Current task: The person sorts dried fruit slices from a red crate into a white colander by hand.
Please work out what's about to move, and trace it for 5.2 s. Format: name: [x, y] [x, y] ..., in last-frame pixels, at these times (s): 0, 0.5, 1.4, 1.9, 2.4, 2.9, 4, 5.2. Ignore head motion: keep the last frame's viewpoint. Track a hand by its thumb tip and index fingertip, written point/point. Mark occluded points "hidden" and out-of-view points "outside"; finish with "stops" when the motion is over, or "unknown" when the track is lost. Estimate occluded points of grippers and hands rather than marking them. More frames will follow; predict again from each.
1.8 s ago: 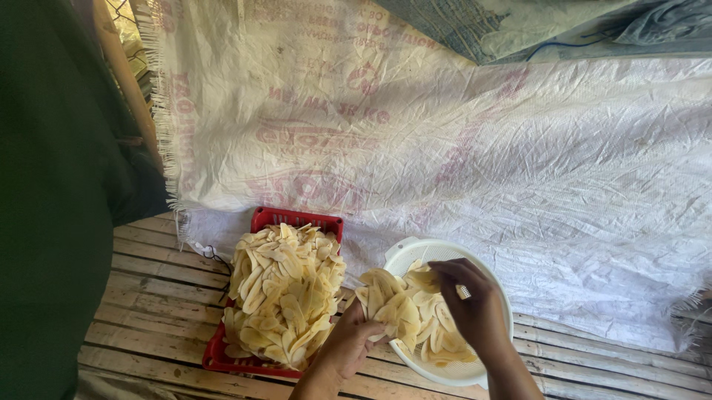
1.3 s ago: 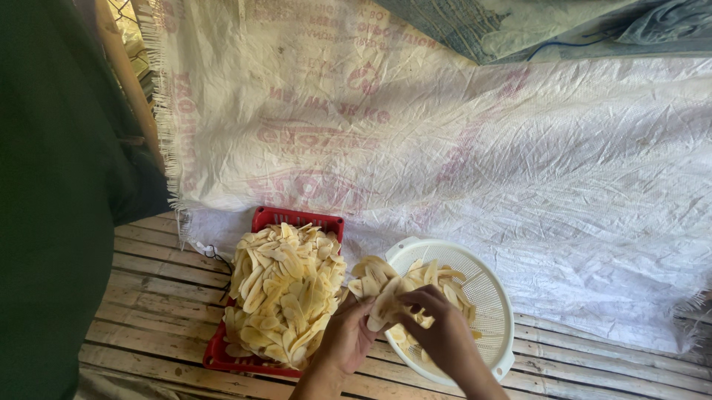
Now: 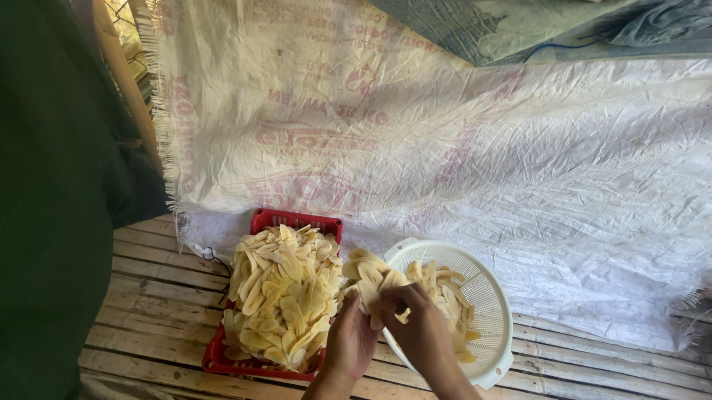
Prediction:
bunch of pale yellow fruit slices: [373, 280] [362, 280] [360, 282] [361, 284] [367, 289] [371, 287] [400, 314] [398, 326]
left hand: [352, 293]/[375, 281] [347, 291]/[353, 273] [371, 301]/[362, 278] [353, 293]/[357, 278] [373, 297]/[371, 284] [362, 296]/[372, 283] [386, 327]/[398, 318] [390, 320]/[401, 321]
right hand: [381, 309]/[387, 298] [438, 277]/[439, 270] [391, 301]/[392, 286] [429, 297]/[427, 278] [401, 306]/[402, 294] [415, 289]/[417, 283] [419, 270]/[393, 277] [399, 315]/[398, 295]

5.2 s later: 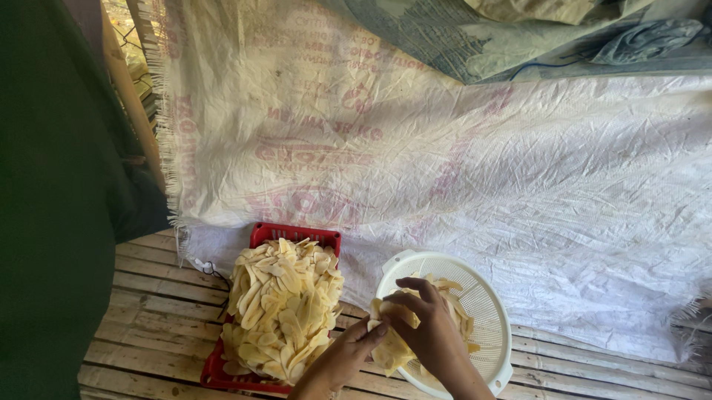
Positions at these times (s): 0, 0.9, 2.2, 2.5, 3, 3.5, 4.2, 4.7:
bunch of pale yellow fruit slices: [392, 331] [398, 333] [370, 315] [366, 312] [370, 313] [368, 311] [376, 312] [378, 309]
left hand: [384, 326]/[395, 328] [372, 320]/[392, 313] [381, 318]/[378, 302] [367, 313]/[366, 294] [377, 322]/[376, 308] [376, 318]/[379, 298] [359, 303]/[372, 298] [377, 324]/[382, 300]
right hand: [391, 320]/[390, 300] [413, 292]/[407, 291] [400, 323]/[401, 311] [449, 293]/[449, 286] [415, 301]/[411, 288] [427, 300]/[417, 290] [402, 314]/[403, 305] [403, 326]/[400, 301]

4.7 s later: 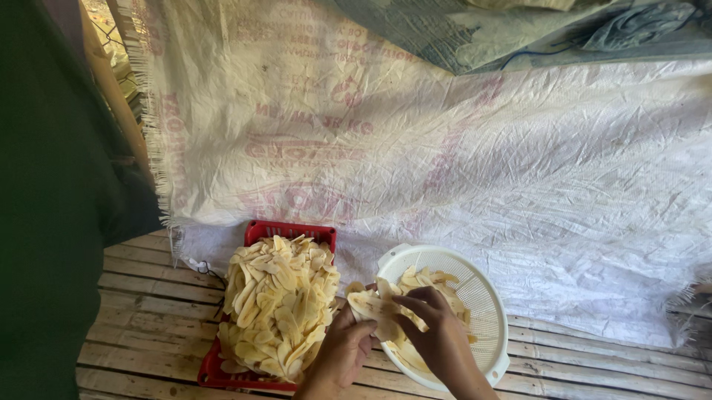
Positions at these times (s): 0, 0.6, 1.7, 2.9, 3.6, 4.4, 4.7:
bunch of pale yellow fruit slices: [375, 307] [376, 311] [355, 297] [360, 298] [334, 289] [330, 293] [322, 290]
small clump of fruit slices: hidden hidden hidden hidden [365, 367] [355, 368] [349, 366]
left hand: [375, 322]/[379, 297] [369, 321]/[373, 294] [354, 308]/[354, 276] [355, 305]/[352, 278] [325, 290]/[330, 269] [320, 291]/[329, 273] [313, 289]/[321, 271]
right hand: [400, 323]/[397, 298] [424, 296]/[429, 282] [375, 324]/[373, 305] [376, 331]/[382, 323] [431, 291]/[436, 275] [356, 388]/[361, 347] [352, 368]/[353, 353]

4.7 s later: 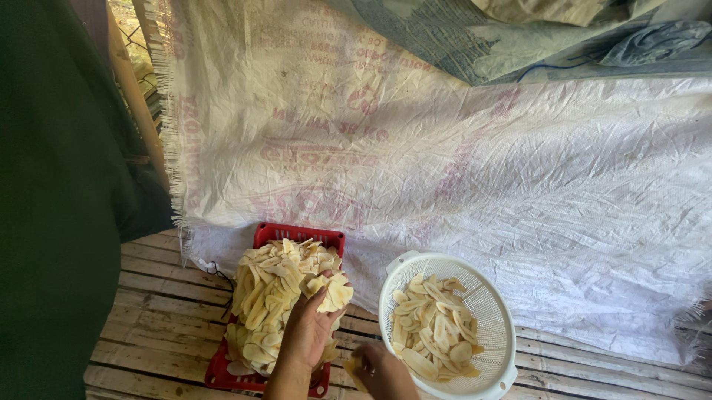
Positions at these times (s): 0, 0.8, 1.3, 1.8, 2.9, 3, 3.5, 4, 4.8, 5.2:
bunch of pale yellow fruit slices: [330, 291] [373, 291] [381, 287] [380, 289] [382, 289] [382, 289] [382, 295] [386, 299] [397, 307] [392, 304]
left hand: [322, 290]/[330, 272] [382, 310]/[377, 278] [387, 297]/[388, 273] [383, 300]/[385, 276] [382, 295]/[388, 274] [382, 296]/[386, 274] [381, 299]/[386, 276] [386, 292]/[395, 294] [409, 317]/[414, 314] [400, 315]/[397, 285]
right hand: [357, 370]/[358, 355] [406, 284]/[405, 276] [417, 280]/[416, 264] [420, 283]/[422, 269] [397, 325]/[397, 301] [398, 320]/[395, 301] [453, 286]/[449, 276] [410, 310]/[411, 300] [414, 304]/[408, 291] [453, 281]/[454, 273]

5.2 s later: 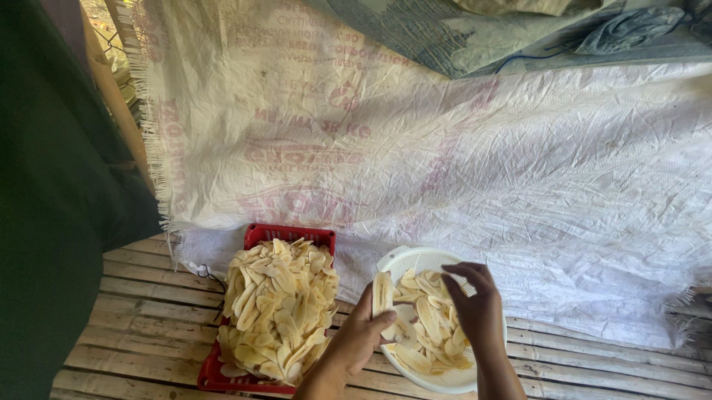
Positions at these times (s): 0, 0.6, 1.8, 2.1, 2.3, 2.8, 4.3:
bunch of pale yellow fruit slices: [383, 302] [382, 299] [386, 303] [388, 305] [388, 299] [405, 311] hidden
left hand: [391, 314]/[388, 283] [379, 325]/[392, 295] [377, 317]/[384, 287] [381, 320]/[388, 288] [376, 323]/[379, 282] [398, 328]/[406, 292] [299, 311]/[322, 287]
right hand: [442, 277]/[443, 268] [388, 324]/[383, 314] [409, 304]/[402, 293] [410, 308]/[404, 298] [419, 306]/[411, 296] [409, 298]/[408, 280] [449, 298]/[454, 280]

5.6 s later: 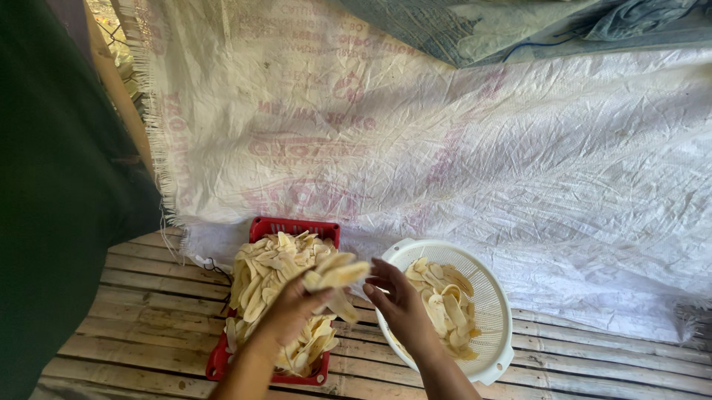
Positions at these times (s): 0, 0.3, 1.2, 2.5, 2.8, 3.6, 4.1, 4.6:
bunch of pale yellow fruit slices: [336, 280] [368, 296] [373, 294] [375, 282] [368, 281] [361, 272] [384, 277] [382, 295]
left hand: [332, 290]/[337, 277] [361, 311]/[367, 290] [376, 304]/[377, 282] [366, 284]/[373, 275] [358, 279]/[365, 275] [352, 276]/[367, 265] [379, 303]/[387, 282] [381, 304]/[389, 289]
right hand: [368, 288]/[371, 263] [391, 288]/[387, 276] [450, 260]/[443, 250] [410, 285]/[406, 269] [419, 285]/[410, 281] [426, 283]/[422, 277] [388, 307]/[383, 287] [463, 256]/[460, 242]

